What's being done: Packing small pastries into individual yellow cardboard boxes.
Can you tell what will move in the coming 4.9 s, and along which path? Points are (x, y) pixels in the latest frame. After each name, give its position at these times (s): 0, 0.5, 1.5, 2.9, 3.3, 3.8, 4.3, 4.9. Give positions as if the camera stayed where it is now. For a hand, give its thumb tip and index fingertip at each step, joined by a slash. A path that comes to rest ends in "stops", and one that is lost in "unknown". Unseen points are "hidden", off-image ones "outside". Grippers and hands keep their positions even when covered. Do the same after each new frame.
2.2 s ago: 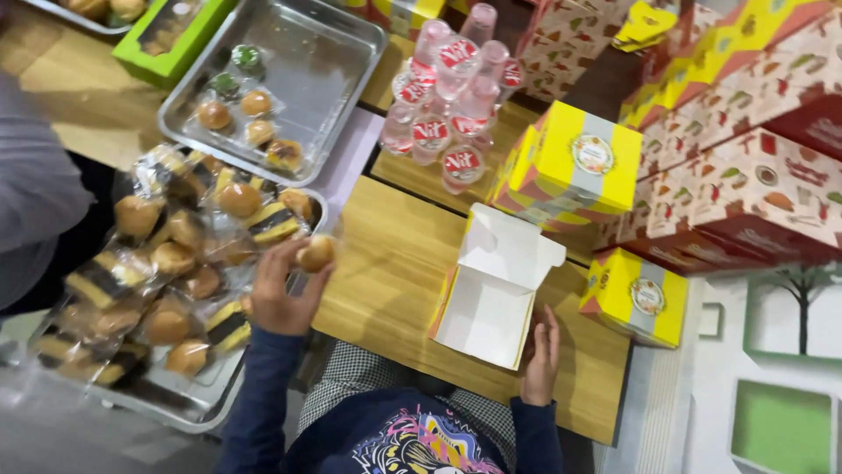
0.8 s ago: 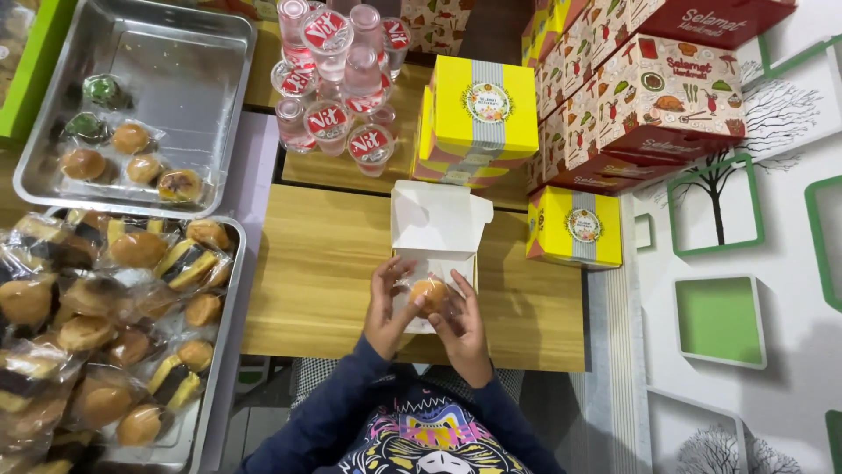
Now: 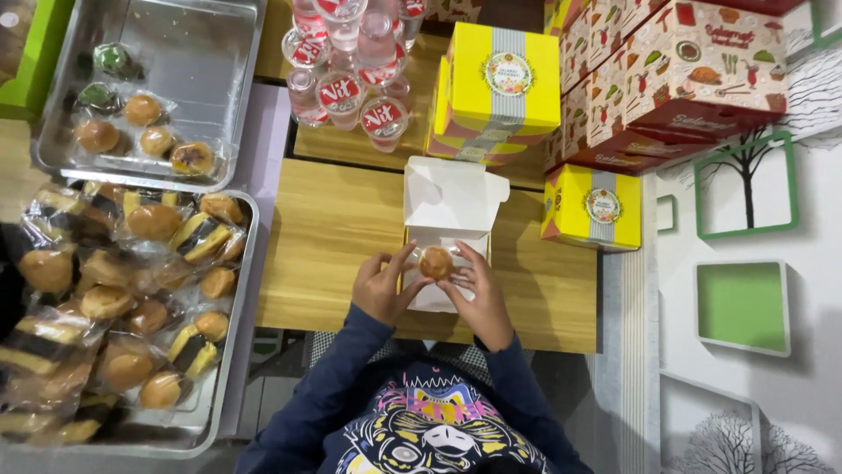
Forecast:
small wrapped golden pastry: (435, 263) (427, 254) (418, 253) stops
left hand: (429, 276)/(413, 243) (409, 272)/(395, 237) (274, 251)/(255, 234) (87, 359)/(48, 353) (159, 323)/(144, 327) (188, 263)/(169, 285) (169, 186)/(135, 180) (210, 274)/(192, 254)
right hand: (441, 284)/(458, 241) (432, 272)/(440, 239) (488, 273)/(491, 257) (473, 285)/(475, 263) (467, 280)/(468, 258) (488, 267)/(519, 232) (487, 266)/(497, 240) (486, 268)/(492, 246)

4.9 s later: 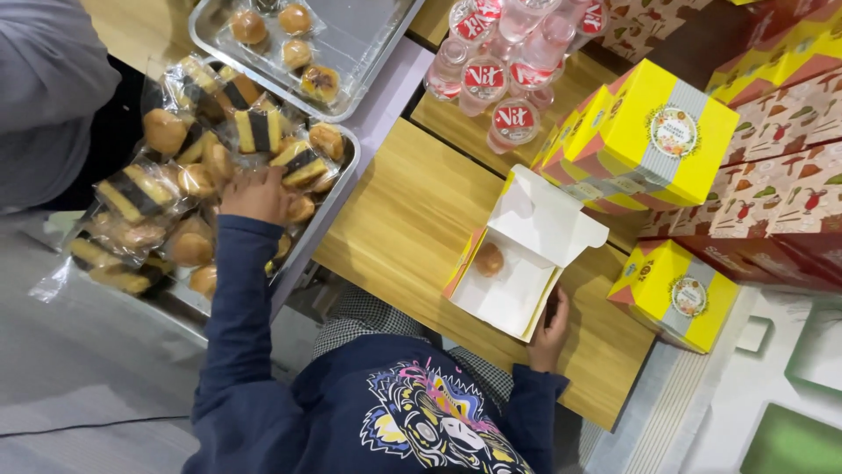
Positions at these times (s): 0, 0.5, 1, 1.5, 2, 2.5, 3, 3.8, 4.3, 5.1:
small wrapped brown pastry: hidden hidden hidden hidden hidden hidden (213, 210) (439, 307) (459, 342) (488, 344)
wrapped round golden bun: hidden hidden (235, 174) (230, 129) stops
left hand: (286, 195)/(280, 171) (286, 243)/(287, 200) (251, 195)/(218, 157) (248, 139)/(210, 109) (243, 221)/(244, 226) (232, 229)/(229, 185) (227, 217)/(204, 177) (428, 315)/(442, 266) (453, 366)/(471, 316) (495, 349)/(503, 325)
right hand: (543, 304)/(557, 285) (546, 305)/(556, 289) (548, 304)/(554, 286) (544, 308)/(554, 289) (543, 305)/(554, 286) (537, 305)/(553, 286) (535, 303)/(553, 285) (549, 317)/(563, 301) (426, 363)/(447, 354) (499, 360)/(528, 342)

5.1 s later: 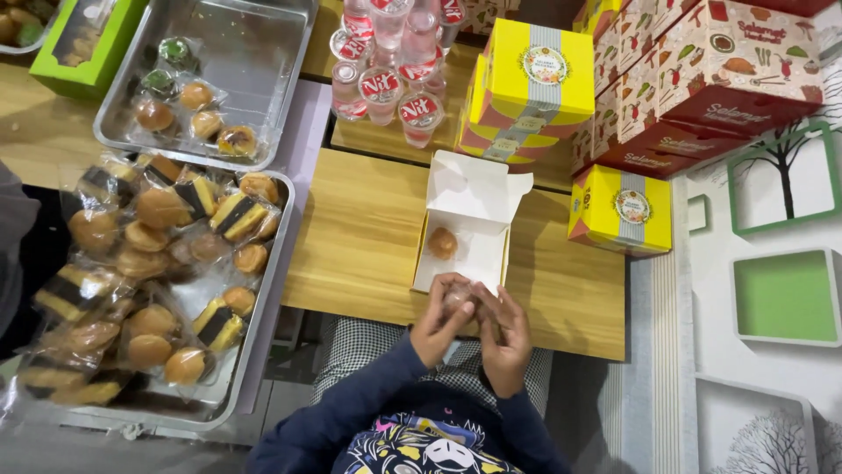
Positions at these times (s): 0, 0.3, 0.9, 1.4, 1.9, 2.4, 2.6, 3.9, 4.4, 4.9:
small wrapped brown pastry: (459, 303) (458, 306) (435, 284) (451, 286) (442, 266) (470, 263) (478, 261) (478, 250) stops
left hand: (469, 306)/(469, 283) (471, 309)/(467, 287) (435, 277)/(428, 240) (428, 255)/(458, 238) (437, 275)/(423, 219) (448, 272)/(436, 247) (443, 257)/(439, 235) (429, 259)/(429, 238) stops
right hand: (478, 317)/(496, 288) (492, 311)/(508, 295) (480, 286)/(496, 277) (454, 297)/(454, 290) (440, 272)/(453, 236) (477, 264)/(493, 228) (473, 268)/(486, 234) (480, 267)/(474, 243) (477, 271)/(476, 239) (464, 273)/(468, 247)

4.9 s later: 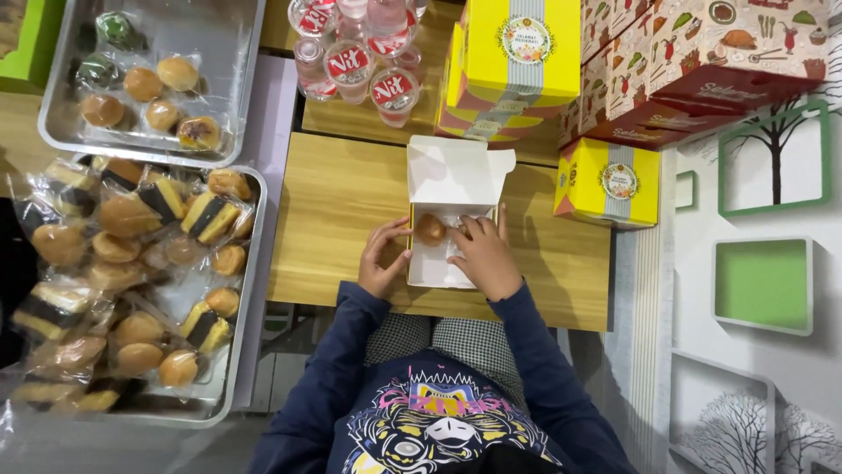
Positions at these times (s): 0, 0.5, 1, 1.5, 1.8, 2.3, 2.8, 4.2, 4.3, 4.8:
Vit water cup with red label: (395, 93) (395, 93) (395, 93) (395, 93) (395, 93) (395, 93) (395, 93) (360, 110) (356, 133) (461, 273)
left hand: (413, 252)/(411, 232) (411, 252)/(409, 233) (412, 251)/(410, 233) (410, 248)/(409, 231) (390, 237)/(404, 221) (378, 230)/(371, 196) (410, 129)/(370, 90) (388, 129)/(344, 107) (384, 150)/(341, 130) (447, 287)/(444, 255)
right hand: (449, 260)/(452, 234) (456, 257)/(453, 235) (462, 272)/(466, 261) (462, 261)/(467, 233) (491, 261)/(493, 233) (487, 258)/(488, 238) (506, 250)/(494, 234) (503, 253)/(494, 234) stops

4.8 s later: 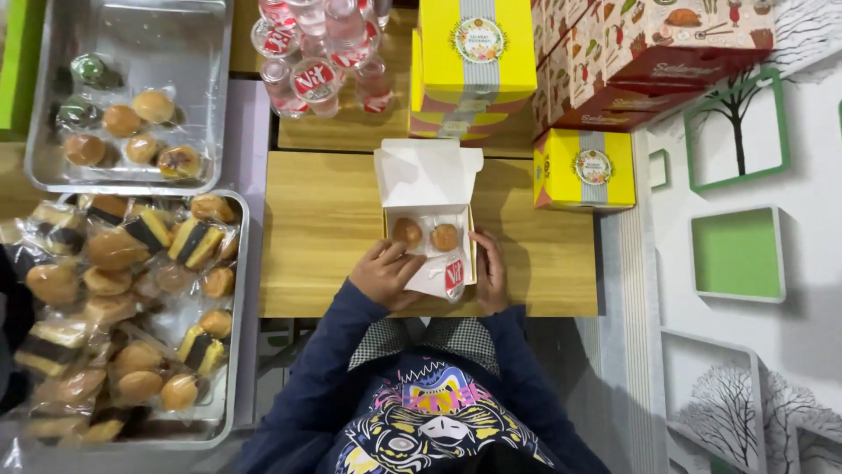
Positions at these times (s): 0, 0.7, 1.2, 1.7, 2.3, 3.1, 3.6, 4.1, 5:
Vit water cup with red label: (437, 276) (436, 266) (431, 269) (433, 263) (414, 275) (414, 275) (414, 275) (414, 275) hidden
left hand: (430, 290)/(424, 259) (429, 283)/(424, 252) (435, 285)/(443, 265) (432, 273)/(446, 256) (373, 196)/(353, 171) (398, 230)/(376, 208) (396, 206)/(381, 188) (377, 253)/(373, 234) (380, 263)/(384, 239)
right hand: (480, 253)/(471, 237) (480, 252)/(470, 235) (478, 251)/(468, 235) (476, 250)/(466, 233) (471, 201)/(495, 173) (462, 213)/(479, 184) (486, 197)/(493, 187) (480, 242)/(486, 220) (461, 267)/(483, 224)

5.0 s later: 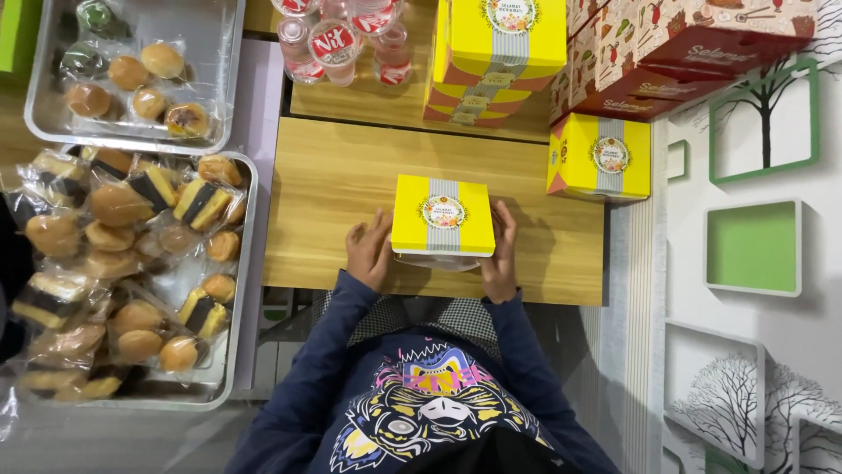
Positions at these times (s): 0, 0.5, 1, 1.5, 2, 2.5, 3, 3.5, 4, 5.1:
left hand: (390, 237)/(396, 213) (385, 238)/(399, 218) (386, 252)/(394, 215) (398, 257)/(408, 242) (395, 255)/(408, 242) (396, 255)/(407, 241) (398, 257)/(406, 243) (398, 256)/(405, 243) (439, 268)/(444, 252) (435, 261)/(445, 256)
right hand: (475, 245)/(500, 204) (486, 263)/(483, 240) (490, 267)/(486, 245) (479, 266)/(485, 248) (478, 265)/(484, 248) (477, 264)/(484, 247) (477, 266)/(475, 250) (487, 261)/(476, 248) (456, 270)/(463, 249) (452, 267)/(454, 249)

